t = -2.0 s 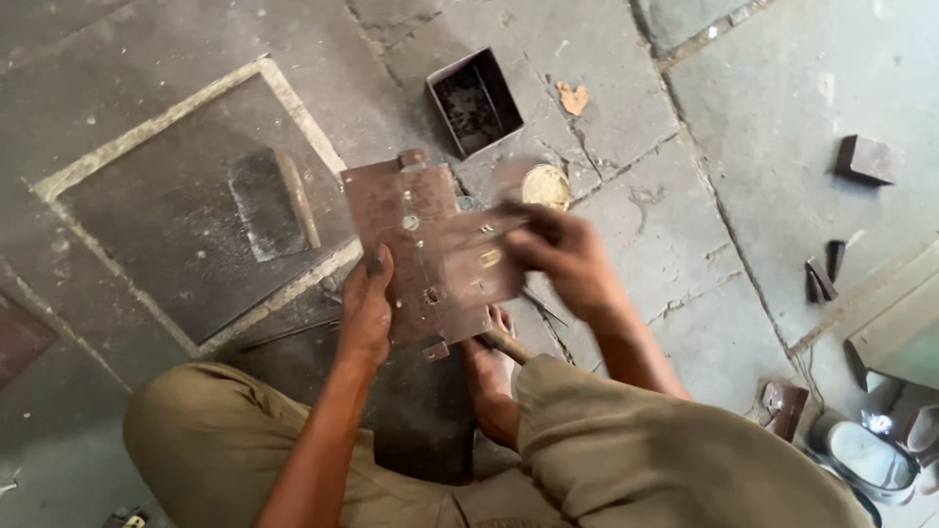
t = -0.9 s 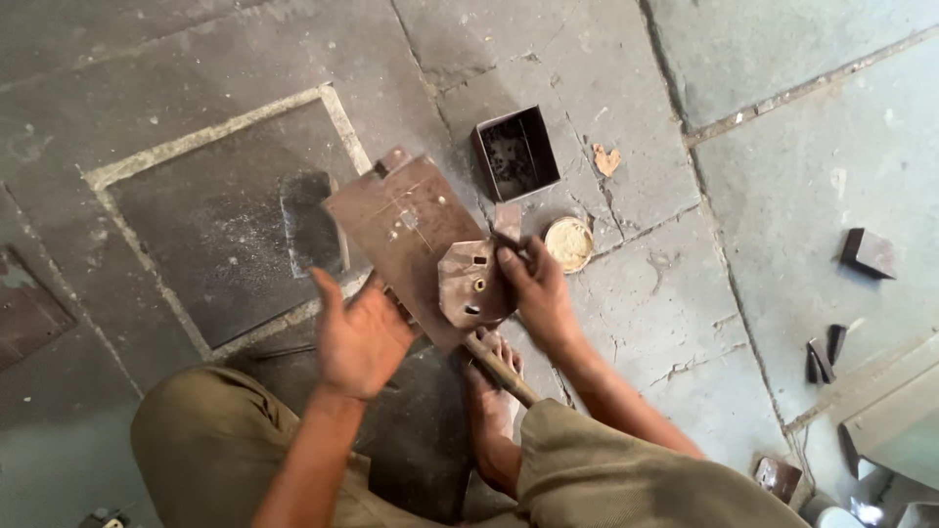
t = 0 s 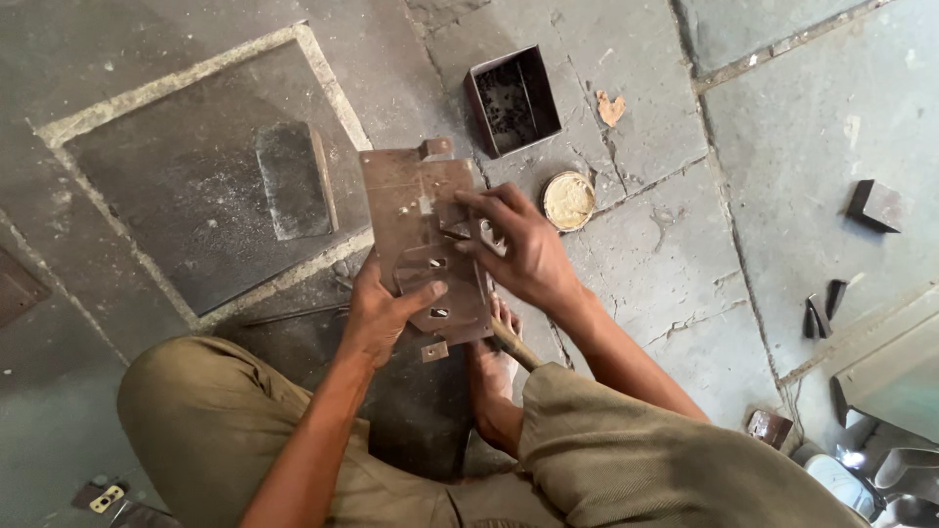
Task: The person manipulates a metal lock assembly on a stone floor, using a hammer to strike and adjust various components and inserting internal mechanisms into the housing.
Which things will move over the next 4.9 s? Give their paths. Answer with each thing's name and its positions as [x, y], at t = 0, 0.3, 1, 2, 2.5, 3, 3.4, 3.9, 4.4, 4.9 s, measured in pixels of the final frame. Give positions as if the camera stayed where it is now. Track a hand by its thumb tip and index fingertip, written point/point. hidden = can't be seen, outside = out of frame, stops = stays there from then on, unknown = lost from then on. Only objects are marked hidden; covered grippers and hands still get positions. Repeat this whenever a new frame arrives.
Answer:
rusty lock plate with end brackets: [425, 246] [431, 246] [432, 241] [346, 221] [384, 234] [382, 237] [391, 241] [344, 223] [348, 240] [397, 247]
octagonal cam plate with tab: [437, 282] [438, 282] [441, 278] [372, 259] [406, 271] [400, 270] [405, 274] [360, 251] [371, 271] [411, 282]
oval metal retaining plate: hidden hidden hidden [507, 223] [415, 278] [407, 277] [414, 284] [367, 259] [378, 280] [412, 289]
left hand: [439, 286]/[419, 242] [442, 287]/[425, 250] [445, 284]/[432, 254] [365, 261]/[344, 229] [390, 264]/[378, 240] [395, 263]/[380, 240] [397, 262]/[387, 242] [349, 261]/[343, 246] [365, 273]/[356, 242] [401, 279]/[407, 267]
right hand: [464, 252]/[466, 194] [462, 254]/[462, 201] [476, 241]/[472, 185] [504, 229]/[510, 212] [435, 279]/[429, 255] [419, 279]/[418, 255] [424, 282]/[424, 260] [477, 225]/[472, 211] [475, 209]/[469, 201] [431, 276]/[396, 261]

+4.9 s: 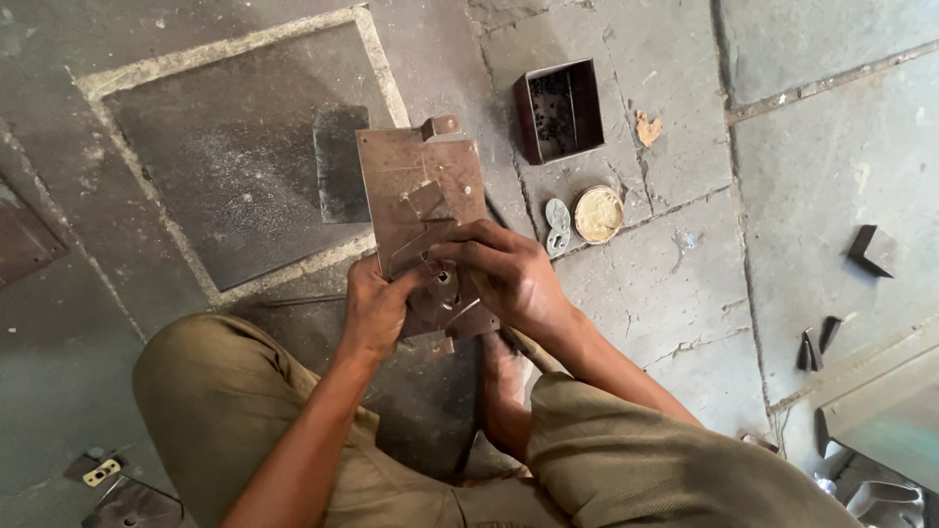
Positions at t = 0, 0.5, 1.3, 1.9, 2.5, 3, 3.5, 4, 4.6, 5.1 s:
rusty lock plate with end brackets: [427, 235] [433, 241] [443, 243] [444, 248] [438, 245] [301, 196] [346, 207] [355, 212] [370, 215] [367, 212]
octagonal cam plate with tab: [439, 271] [440, 273] [452, 273] [454, 278] [447, 273] [333, 234] [381, 237] [386, 242] stops
oval metal retaining plate: [443, 279] [444, 280] [455, 283] [457, 287] [451, 283] [342, 242] [389, 244] [394, 249] stops
left hand: [429, 267]/[434, 256] [434, 270]/[440, 254] [448, 272]/[450, 256] [449, 277]/[452, 258] [443, 273]/[444, 255] [322, 236]/[308, 207] [373, 239]/[368, 219] [395, 258]/[382, 230] [405, 264]/[387, 234] [404, 264]/[392, 232]
right hand: [466, 267]/[436, 250] [457, 281]/[461, 235] [483, 271]/[480, 240] [483, 277]/[478, 246] [498, 265]/[496, 245] [466, 226]/[460, 219] [443, 290]/[414, 271] [440, 291]/[401, 275] [436, 308]/[427, 269] [456, 292]/[438, 257]

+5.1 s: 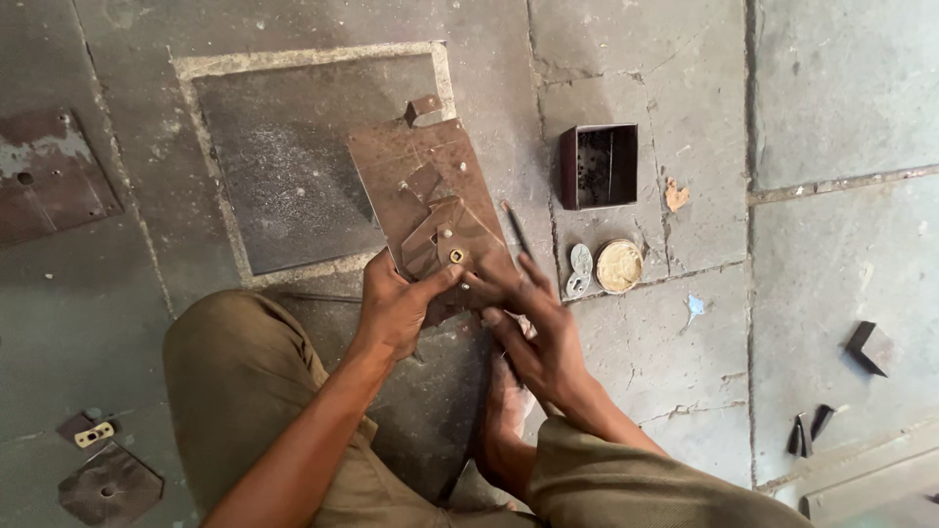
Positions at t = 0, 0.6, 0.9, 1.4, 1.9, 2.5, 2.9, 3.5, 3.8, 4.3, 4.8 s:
rusty lock plate with end brackets: [433, 220] [439, 224] [453, 244] [463, 252] [467, 253] [468, 256] [466, 255] [462, 260] [462, 259] [466, 272] [484, 305]
octagonal cam plate with tab: [450, 249] [458, 253] [470, 279] [465, 296] [466, 298] [466, 302] [464, 301] [461, 306] [461, 306] [473, 312] [478, 352]
oval metal retaining plate: [456, 258] [464, 262] [475, 286] [468, 305] [468, 307] [469, 310] [468, 310] [465, 313] [465, 313] [474, 321] [477, 362]
left hand: [458, 273]/[450, 242] [466, 274]/[452, 246] [455, 259]/[462, 260] [459, 265]/[451, 286] [466, 269]/[445, 294] [467, 268]/[460, 282] [463, 265]/[460, 288] [461, 267]/[449, 262] [464, 269]/[446, 269] [456, 265]/[457, 256] [446, 273]/[457, 306]
right hand: [505, 306]/[497, 270] [501, 308]/[493, 282] [491, 285]/[492, 254] [475, 287]/[480, 270] [477, 288]/[483, 281] [470, 286]/[481, 281] [481, 287]/[482, 277] [474, 293]/[475, 278] [473, 294]/[478, 279] [511, 280]/[535, 226] [505, 312]/[505, 265]

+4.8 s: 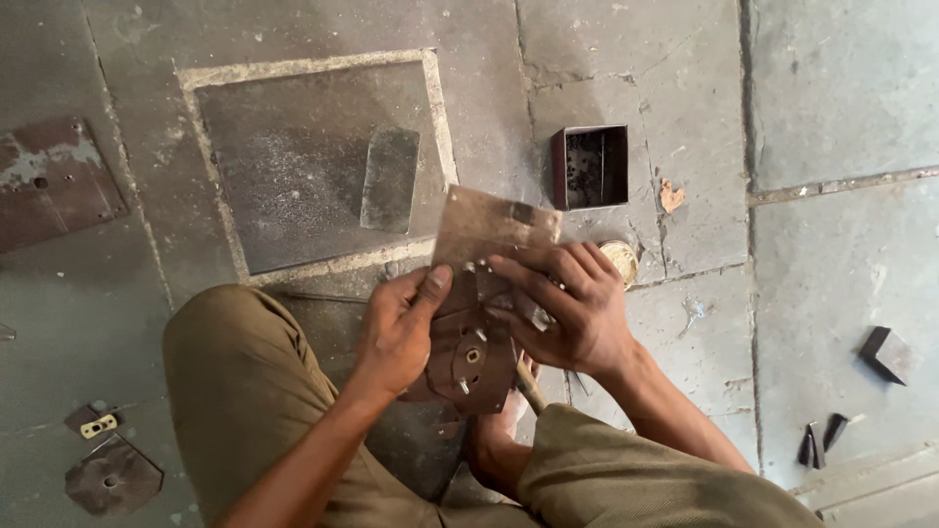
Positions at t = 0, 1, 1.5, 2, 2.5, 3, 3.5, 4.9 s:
rusty lock plate with end brackets: [478, 301] [453, 294] [447, 279] [450, 288] [462, 257] [469, 260] [467, 257] [446, 313]
octagonal cam plate with tab: [471, 346] [459, 325] [470, 318] [461, 326] [468, 288] [468, 294] [469, 305] [450, 354]
oval metal retaining plate: [471, 356] [462, 334] [476, 324] [469, 336] [474, 297] [470, 302] [467, 314] [453, 363]
left hand: [441, 269]/[453, 303] [415, 264]/[430, 282] [459, 291]/[449, 313] [452, 281]/[452, 292] [462, 312]/[458, 297] [455, 309]/[461, 287] [447, 292]/[455, 293] [435, 272]/[412, 317]
right hand: [498, 308]/[496, 260] [488, 309]/[477, 268] [476, 304]/[473, 295] [478, 329]/[474, 297] [484, 343]/[478, 327] [576, 288]/[597, 258] [488, 262]/[496, 202] [475, 325]/[466, 269]

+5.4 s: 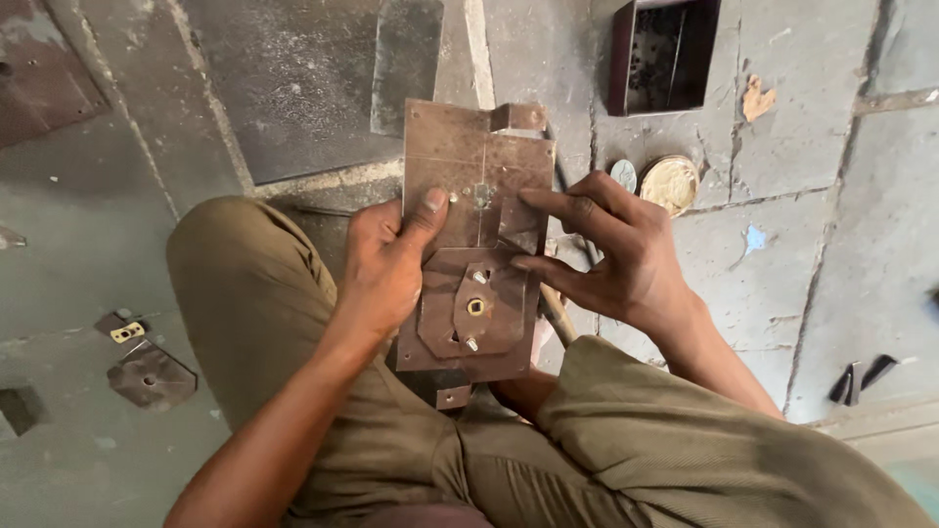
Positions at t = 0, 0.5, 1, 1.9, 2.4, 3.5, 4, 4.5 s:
rusty lock plate with end brackets: [474, 242] [492, 257] [509, 241] [526, 239] [501, 224] [423, 163] outside outside
octagonal cam plate with tab: [475, 298] [491, 305] [506, 289] [505, 297] [484, 287] [450, 196] outside outside
oval metal retaining plate: [475, 307] [492, 315] [507, 298] [501, 308] [482, 297] [455, 206] outside outside
square metal box of screws: [663, 56] [663, 56] [663, 56] [663, 56] [663, 56] [663, 56] [663, 56] [740, 95]
rusty lock plate with square housing: [41, 73] [41, 73] [41, 73] [41, 73] [41, 73] [41, 73] [41, 98] [81, 100]
rectangular steel anvil block: [406, 65] [406, 65] [406, 65] [406, 65] hidden [335, 161] outside outside
left hand: [439, 200]/[423, 255] [456, 214]/[442, 258] [467, 194]/[446, 244] [456, 194]/[451, 233] [435, 184]/[430, 216] [301, 154]/[317, 167] [108, 82]/[30, 61] [103, 114]/[27, 74]
right hand: [524, 269]/[534, 202] [521, 270]/[512, 213] [519, 241]/[507, 179] [519, 265]/[522, 182] [525, 245]/[535, 179] [510, 223]/[493, 206] outside [663, 154]/[663, 110]

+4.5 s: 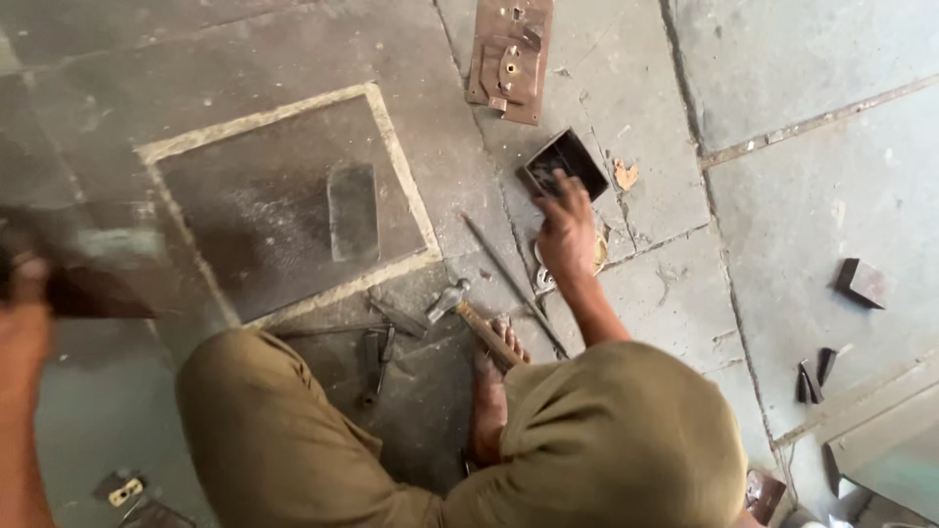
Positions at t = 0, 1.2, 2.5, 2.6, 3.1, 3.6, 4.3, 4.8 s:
rusty lock plate with square housing: [73, 271] [430, 220] stops
small brass lock cam: [125, 491] hidden [424, 255] [427, 253] [424, 248] stops
dark octagonal cam plate with tab: [154, 518] [154, 518] [154, 518] [154, 518] [145, 487] [145, 481] [115, 399] [234, 284]
left hand: [91, 278]/[31, 260] [101, 406]/[48, 423] [410, 246]/[408, 245] [405, 252]/[400, 246] [137, 475]/[103, 489] [187, 478]/[109, 500] [62, 407]/[45, 402] [245, 248]/[246, 236]
right hand: [548, 218]/[534, 188] [484, 254]/[487, 239] [442, 277]/[444, 249] [434, 269]/[444, 244] [432, 256]/[427, 243] [435, 252]/[431, 246] [433, 258]/[433, 250] [429, 259]/[426, 253]

